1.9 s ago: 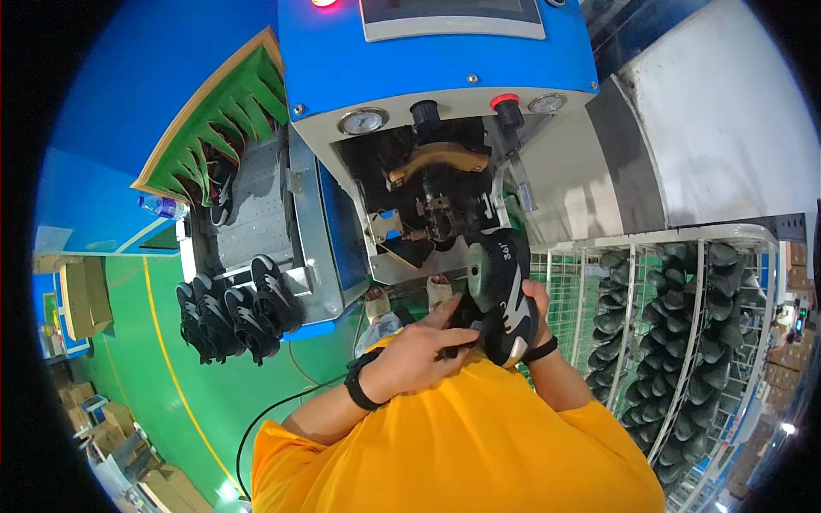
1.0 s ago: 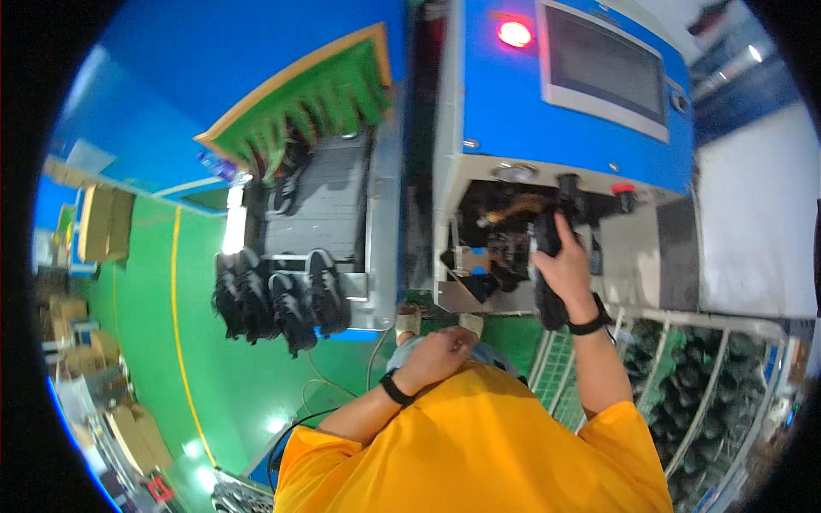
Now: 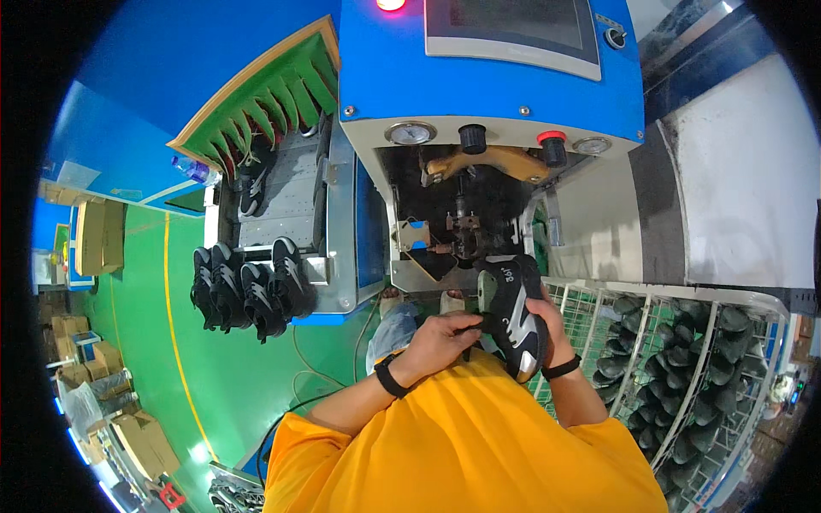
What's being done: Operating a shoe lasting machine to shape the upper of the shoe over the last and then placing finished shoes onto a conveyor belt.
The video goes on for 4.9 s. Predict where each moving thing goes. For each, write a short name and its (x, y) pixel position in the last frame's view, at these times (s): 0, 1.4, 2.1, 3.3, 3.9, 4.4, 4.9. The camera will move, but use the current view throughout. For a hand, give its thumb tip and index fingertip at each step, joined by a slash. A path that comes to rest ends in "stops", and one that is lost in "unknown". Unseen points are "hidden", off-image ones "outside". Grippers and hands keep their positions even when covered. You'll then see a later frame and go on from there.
black sneaker with white logo: (513, 314) (489, 220) (501, 298) (488, 215) (488, 220) (491, 224) (470, 346)
green shoe last: (486, 290) hidden (486, 262) hidden hidden hidden (462, 243)
left hand: (479, 334)/(482, 320) (445, 302)/(448, 299) (477, 315)/(472, 311) (475, 281)/(484, 260) (461, 243)/(458, 233) (476, 181)/(472, 172) (444, 289)/(458, 315)
right hand: (532, 300)/(522, 275) (479, 230)/(503, 190) (524, 281)/(537, 246) (472, 231)/(503, 190) (472, 237)/(502, 205) (465, 223)/(496, 207) (442, 368)/(475, 318)

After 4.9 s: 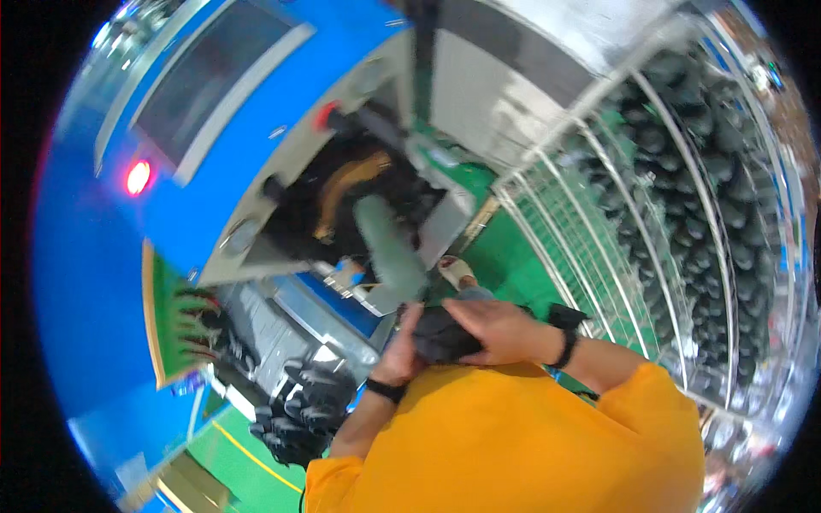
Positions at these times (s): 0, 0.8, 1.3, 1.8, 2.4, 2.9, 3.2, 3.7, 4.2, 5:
black sneaker with white logo: (445, 336) (493, 321) (547, 286) (353, 383) (318, 350) (301, 349) stops
black sneaker with white logo: (221, 354) (221, 354) (221, 354) (221, 354) (221, 354) (228, 310) (206, 360) (348, 317) (358, 225) (343, 220)
green shoe last: (389, 250) (575, 273) hidden hidden hidden hidden hidden hidden hidden hidden
green shoe last: hidden hidden hidden hidden hidden (240, 302) (267, 337) (384, 273) hidden hidden
left hand: (410, 296)/(442, 301) (464, 320)/(452, 311) (517, 292)/(502, 279) (352, 404)/(342, 395) (345, 354)/(356, 364) (257, 308)/(251, 313) (303, 343)/(262, 321) (423, 329)/(414, 342) (395, 264)/(407, 271) (408, 267)/(422, 272)
right hand: (462, 356)/(446, 299) (598, 282)/(583, 284) (669, 296)/(662, 291) (583, 249)/(582, 255) (237, 205)/(221, 158) (270, 214)/(244, 177) (299, 341)/(250, 268) (430, 256)/(416, 256) (395, 218)/(368, 171) (380, 205)/(368, 157)

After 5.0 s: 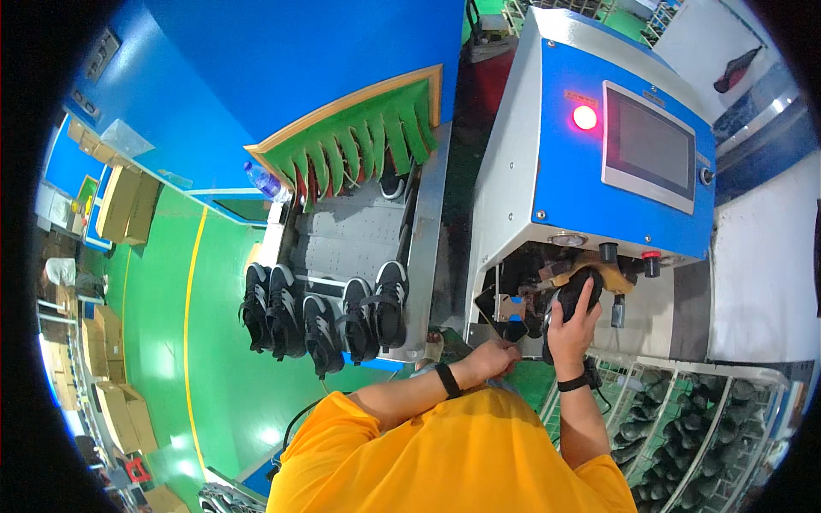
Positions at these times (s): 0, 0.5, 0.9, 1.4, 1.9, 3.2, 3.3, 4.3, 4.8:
black sneaker with white logo: (390, 305) (390, 305) (390, 305) hidden hidden (431, 304) (428, 305) outside hidden
black sneaker with white logo: (573, 305) (560, 305) (525, 383) (531, 410) (560, 440) (389, 318) (383, 325) outside hidden
green shoe last: hidden hidden (556, 320) (553, 305) (561, 498) hidden hidden hidden hidden
left hand: (520, 351)/(519, 362) (609, 309)/(601, 288) (527, 355)/(519, 375) (494, 382)/(496, 373) (525, 397)/(514, 388) (422, 334)/(410, 325) (420, 341)/(407, 332) outside (332, 253)/(307, 232)
right hand: (559, 303)/(596, 277) (555, 332)/(584, 318) (533, 415)/(557, 388) (539, 343)/(540, 324) (554, 511)/(556, 503) (571, 388)/(570, 382) (567, 384)/(568, 377) (517, 342)/(514, 334) (543, 178)/(570, 143)

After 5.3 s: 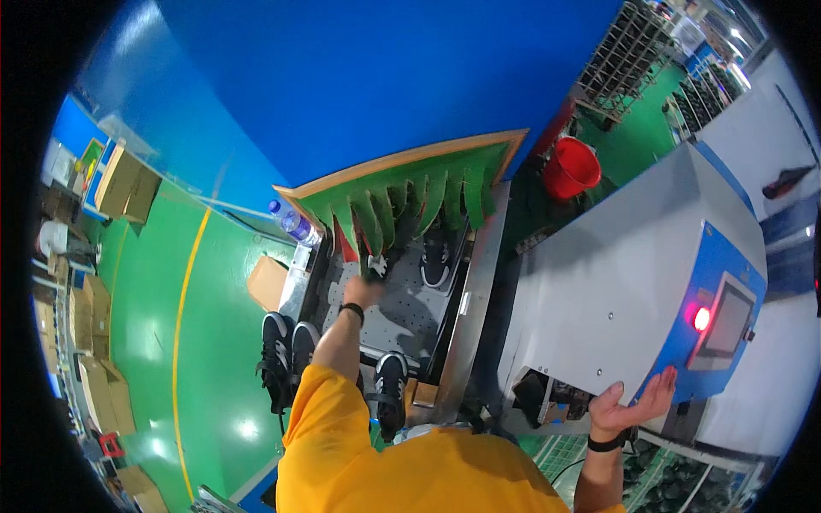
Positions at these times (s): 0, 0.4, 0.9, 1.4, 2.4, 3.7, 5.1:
black sneaker with white logo: (377, 260) (476, 353) (551, 449) (595, 443) (601, 406) (559, 508) (420, 388)
green shoe last: hidden (477, 292) (528, 426) hidden hidden (554, 512) hidden
left hand: (386, 281)/(374, 280) (455, 388)/(481, 374) (532, 467)/(531, 435) (550, 459)/(543, 466) (551, 416)/(545, 426) (563, 507)/(559, 496) (412, 420)/(400, 411)
right hand: (625, 381)/(662, 370) (549, 418)/(575, 377) (566, 445)/(550, 423) (601, 439)/(624, 404) (591, 408)/(626, 397) outside (570, 473)/(565, 469)

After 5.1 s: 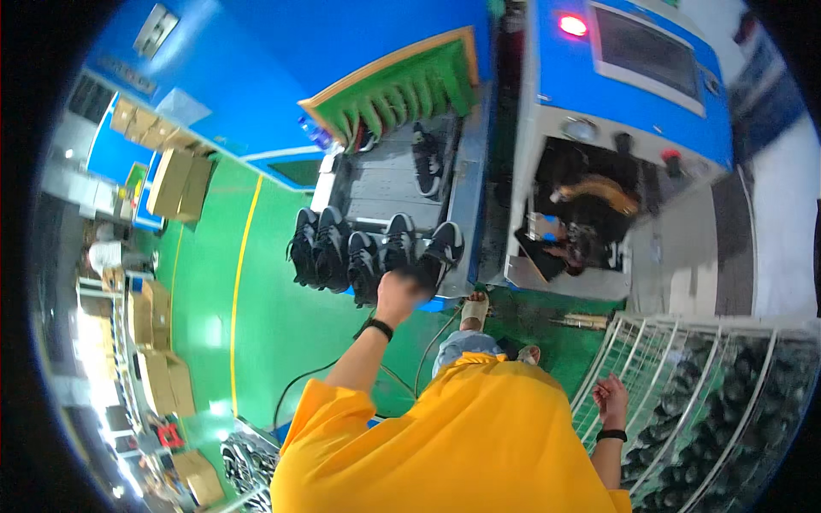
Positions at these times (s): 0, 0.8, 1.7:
black sneaker with white logo: (434, 260) (390, 386) hidden
black sneaker with white logo: (398, 244) (362, 404) hidden
left hand: (428, 296)/(418, 289) (395, 418)/(386, 419) (376, 291)/(370, 278)
right hand: (614, 373)/(611, 372) (573, 309)/(572, 301) (587, 141)/(595, 107)

